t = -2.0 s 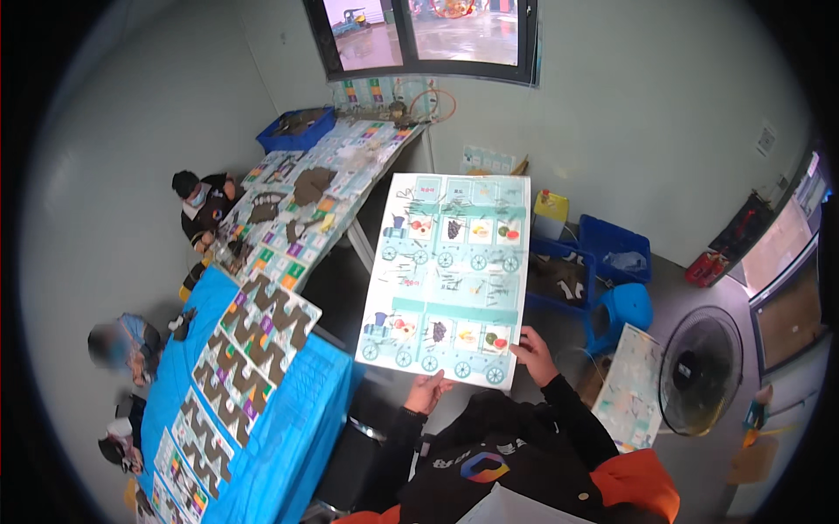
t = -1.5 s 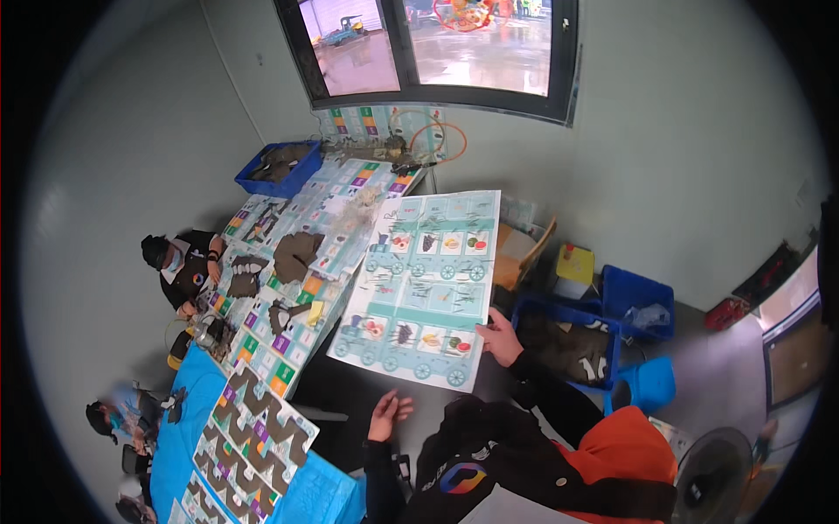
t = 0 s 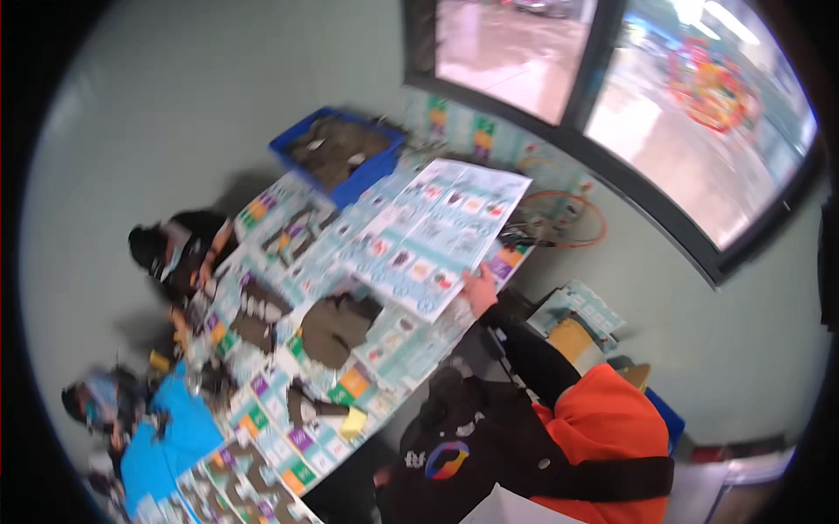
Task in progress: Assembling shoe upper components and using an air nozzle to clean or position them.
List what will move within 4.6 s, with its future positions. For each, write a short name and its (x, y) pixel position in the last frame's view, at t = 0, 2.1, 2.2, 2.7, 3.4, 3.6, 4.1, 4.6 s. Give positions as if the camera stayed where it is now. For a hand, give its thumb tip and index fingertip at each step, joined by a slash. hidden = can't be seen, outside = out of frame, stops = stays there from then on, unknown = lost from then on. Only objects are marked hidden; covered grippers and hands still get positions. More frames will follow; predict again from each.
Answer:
printed paper sheet with train and fruit pictures: (439, 233) (398, 239) stops
brown shoe upper piece: hidden hidden hidden hidden (425, 296) (433, 265) (439, 283) (439, 283)
black air nozzle gun with hose: (516, 237) (516, 237) (516, 237) (516, 237) (516, 237) (499, 235) (497, 232) (460, 241)
left hand: (405, 468)/(400, 465) (387, 439)/(384, 440) (375, 426)/(368, 427) (337, 348)/(309, 334) (413, 330)/(407, 332) (431, 301)/(426, 302) (443, 311)/(436, 313) (425, 364)/(407, 361)
right hand: (463, 276)/(468, 262) (452, 305)/(455, 308) (463, 308)/(466, 310) (536, 325)/(537, 329) (523, 264)/(517, 249) (516, 256)/(506, 242) (510, 254)/(501, 245) (472, 260)/(468, 263)

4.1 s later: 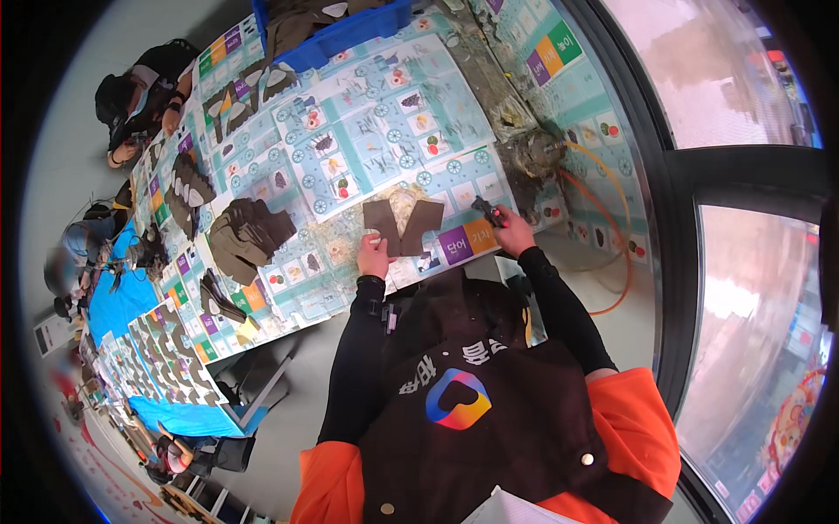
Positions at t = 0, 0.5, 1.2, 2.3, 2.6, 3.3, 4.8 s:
black air nozzle gun with hose: (488, 211) (412, 215) (393, 202) (396, 201) (394, 205) (396, 219) (409, 235)
left hand: (384, 240)/(378, 235) (339, 287)/(324, 274) unknown
right hand: (497, 227)/(497, 208) (435, 221)/(430, 218) (415, 205)/(418, 206) (416, 204)/(416, 198) (417, 210)/(418, 206) (423, 222)/(425, 222) (431, 241)/(428, 231)

